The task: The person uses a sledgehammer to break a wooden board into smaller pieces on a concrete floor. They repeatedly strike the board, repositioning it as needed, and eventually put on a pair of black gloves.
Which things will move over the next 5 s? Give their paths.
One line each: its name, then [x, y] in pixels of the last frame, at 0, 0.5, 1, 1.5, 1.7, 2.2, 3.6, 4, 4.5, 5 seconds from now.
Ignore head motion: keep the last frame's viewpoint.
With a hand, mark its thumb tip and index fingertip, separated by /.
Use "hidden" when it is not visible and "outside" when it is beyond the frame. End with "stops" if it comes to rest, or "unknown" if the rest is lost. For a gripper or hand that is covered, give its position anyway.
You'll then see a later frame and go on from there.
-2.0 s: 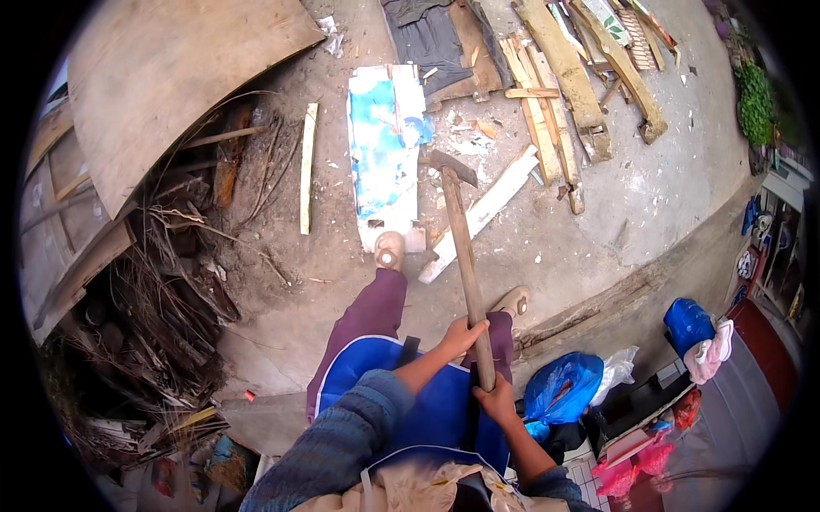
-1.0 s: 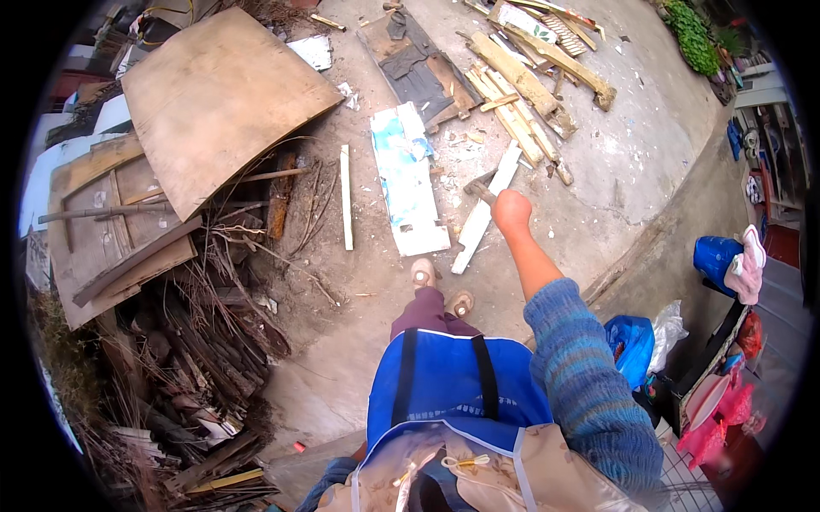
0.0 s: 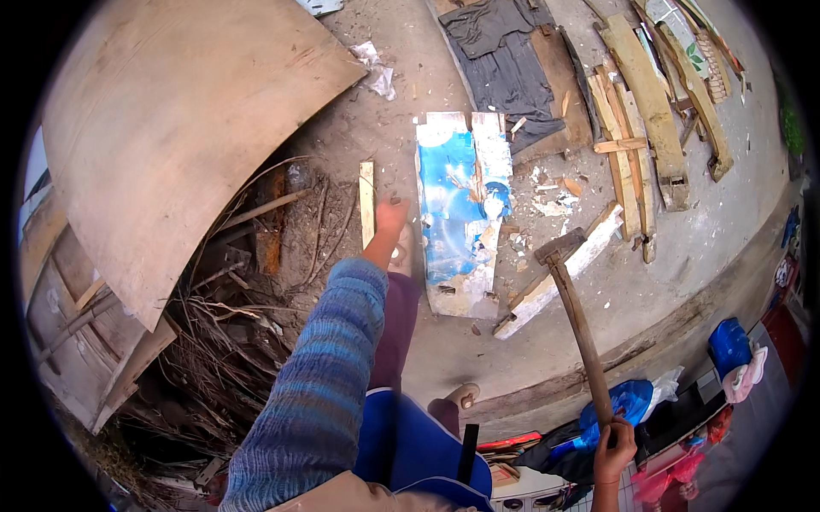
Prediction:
long wooden-handled sledgehammer: [575, 314] [577, 308] [585, 315] [604, 346] [610, 370] [591, 358] [578, 265] [551, 258] [526, 253] [471, 213]
blue and white painted wooden board: [461, 211] [463, 205] [532, 205] [496, 189] stops
left hand: [402, 200]/[388, 190] [441, 150]/[427, 150] [527, 146]/[520, 140] [394, 274]/[385, 229] [321, 375]/[300, 355] [337, 414]/[331, 400] [556, 381]/[552, 379] unknown
right hand: [607, 428]/[611, 426] [608, 436]/[611, 432] [606, 435]/[613, 429] [609, 423]/[617, 424] [608, 403]/[614, 403] [595, 392]/[597, 384] [502, 398]/[516, 391] unknown

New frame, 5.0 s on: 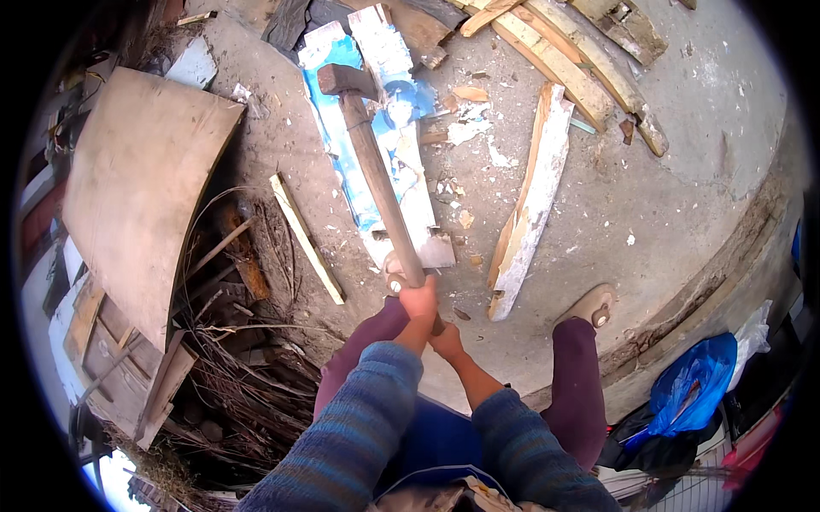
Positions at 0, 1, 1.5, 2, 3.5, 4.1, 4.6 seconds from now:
long wooden-handled sledgehammer: [379, 186] [426, 216] [427, 249] [428, 253] [418, 357] [503, 486] [485, 465]
left hand: [433, 276]/[431, 285] [479, 282]/[475, 287] [469, 314]/[450, 301] [482, 322]/[459, 304] [439, 392]/[441, 381] [531, 495]/[528, 489] [489, 435]/[493, 431]
right hand: [427, 331]/[433, 330] [480, 377]/[493, 378] [435, 420]/[441, 416] [456, 427]/[465, 427] [391, 478]/[401, 473] outside outside

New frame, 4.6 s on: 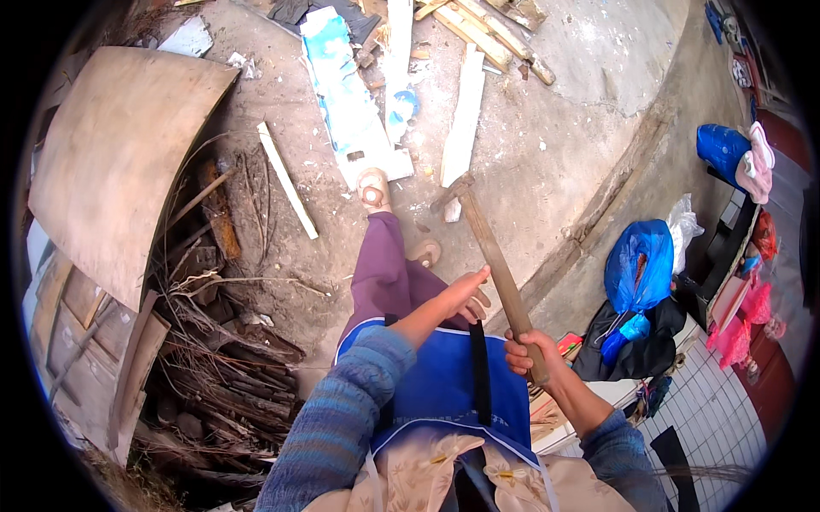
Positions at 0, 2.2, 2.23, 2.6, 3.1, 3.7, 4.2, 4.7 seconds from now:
long wooden-handled sledgehammer: [493, 262] [482, 268] [470, 255] [369, 189] hidden [333, 70] [318, 78] [309, 66]
left hand: [483, 267]/[482, 284] [340, 260]/[347, 265] [368, 250]/[374, 257] [431, 256]/[429, 260] unknown
right hand: [524, 337]/[516, 340] [497, 343]/[501, 338] [488, 342]/[493, 332] [439, 347]/[452, 330] outside [362, 187]/[369, 194] [337, 171]/[344, 178] [318, 176]/[336, 167]

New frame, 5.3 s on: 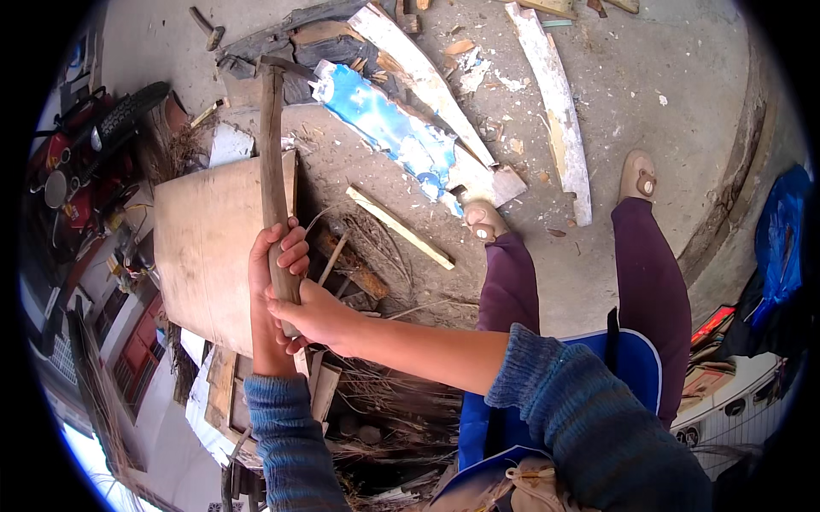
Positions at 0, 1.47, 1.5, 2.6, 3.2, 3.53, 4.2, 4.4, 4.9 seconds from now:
long wooden-handled sledgehammer: [273, 173] [376, 124] [372, 125] [324, 149] [397, 206] [400, 196] [380, 147] [374, 134] [385, 139]
left hand: [278, 228]/[293, 225] [407, 146]/[424, 157] [405, 152]/[419, 163] [334, 163]/[333, 171] [459, 246]/[462, 251] [473, 267]/[473, 267] [92, 239]/[98, 216] [436, 214]/[424, 206] [349, 311]/[354, 299]
right hand: [269, 305]/[275, 305] [462, 235]/[473, 217] [457, 239]/[468, 222] [332, 286]/[340, 283] [498, 315]/[503, 296] [511, 322]/[517, 309] [124, 312]/[139, 301] [447, 244]/[459, 245] [475, 253]/[485, 256]

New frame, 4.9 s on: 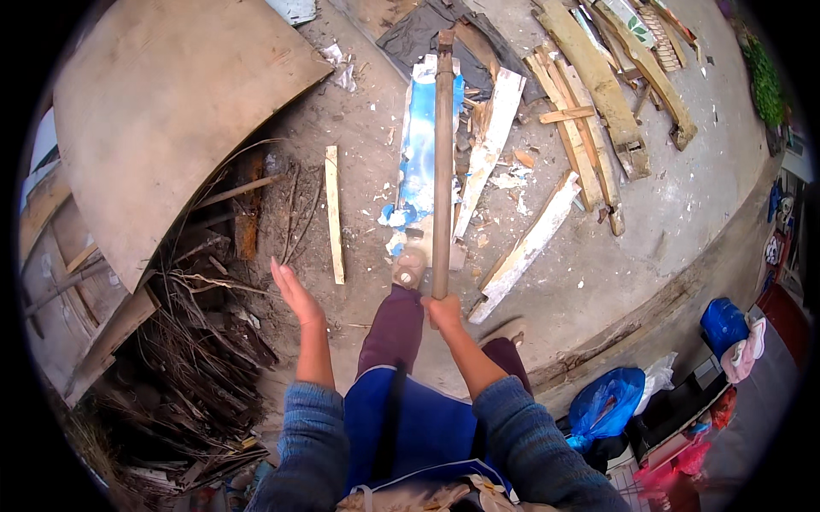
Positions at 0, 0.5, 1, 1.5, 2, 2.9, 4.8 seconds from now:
long wooden-handled sledgehammer: [443, 160] [422, 138] [422, 138] [422, 138] hidden hidden hidden
left hand: [291, 263]/[285, 251] [397, 301]/[494, 224] [603, 373]/[624, 354] [704, 440]/[700, 423] [679, 476]/[662, 458] [601, 424]/[587, 396] unknown
right hand: [425, 295]/[429, 302] [532, 345]/[549, 301] [591, 429]/[630, 390] [698, 445]/[720, 386] [659, 447]/[688, 419] [563, 481]/[568, 460] unknown

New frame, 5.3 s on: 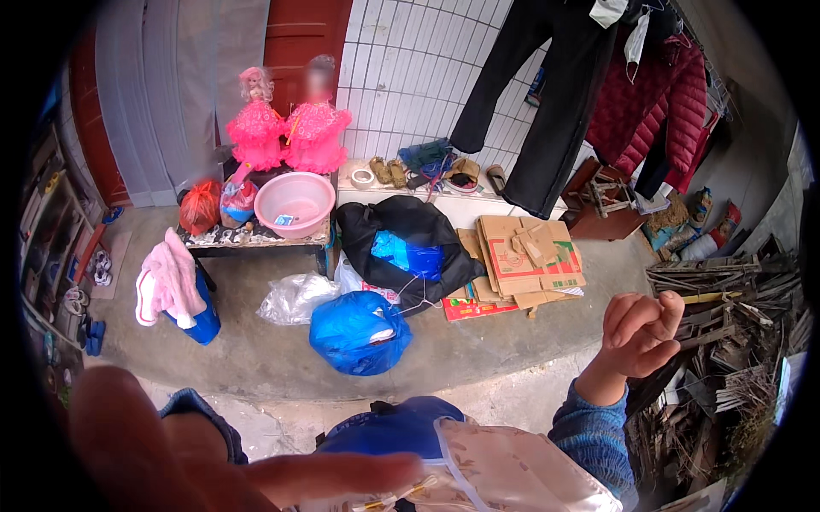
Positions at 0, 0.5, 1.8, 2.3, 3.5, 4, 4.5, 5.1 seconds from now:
black gloves: [461, 179] [461, 179] [479, 189] [483, 160] [519, 448] outside outside outside
right hand: [678, 358]/[664, 291] [623, 322]/[604, 303] [483, 192]/[482, 198] [494, 138]/[495, 138] [536, 403]/[515, 406] [542, 497]/[543, 502] [545, 511]/outside [551, 511]/outside

